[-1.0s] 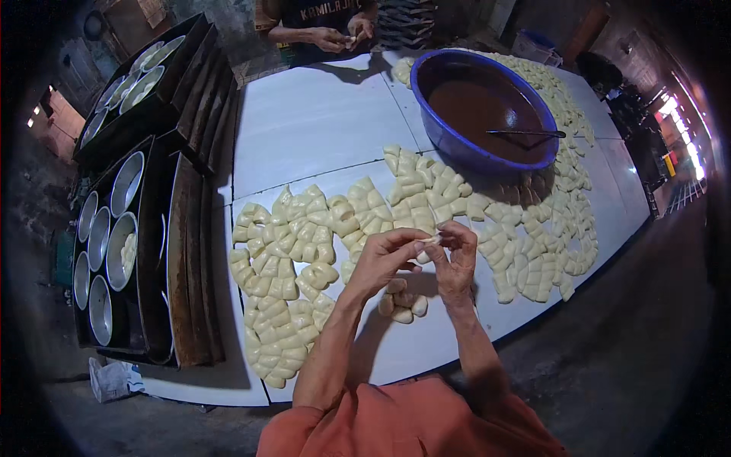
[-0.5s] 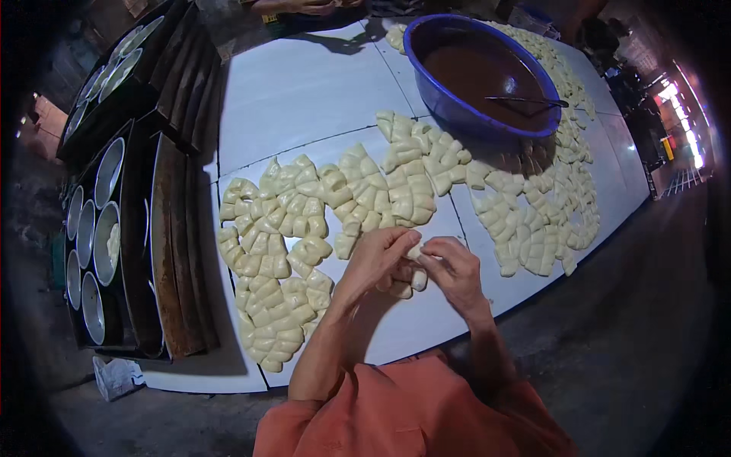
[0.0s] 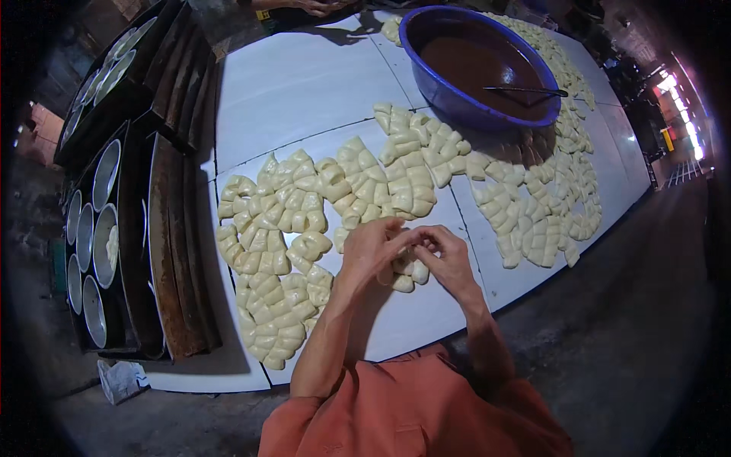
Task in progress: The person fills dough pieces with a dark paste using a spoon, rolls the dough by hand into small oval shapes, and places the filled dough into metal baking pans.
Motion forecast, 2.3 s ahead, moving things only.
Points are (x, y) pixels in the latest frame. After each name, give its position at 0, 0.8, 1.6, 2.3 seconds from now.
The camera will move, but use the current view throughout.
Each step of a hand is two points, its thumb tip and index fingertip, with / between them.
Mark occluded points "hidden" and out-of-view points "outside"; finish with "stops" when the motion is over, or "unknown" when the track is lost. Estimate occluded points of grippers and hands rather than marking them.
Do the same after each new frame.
bunch of filled oval dough rolls: (407, 272) (407, 272) (401, 270) (92, 349)
left hand: (410, 233)/(400, 226) (408, 232)/(400, 230) (407, 288)/(388, 247) (141, 335)/(108, 292)
right hand: (416, 251)/(418, 229) (430, 252)/(428, 241) (414, 265)/(413, 241) (126, 309)/(119, 282)

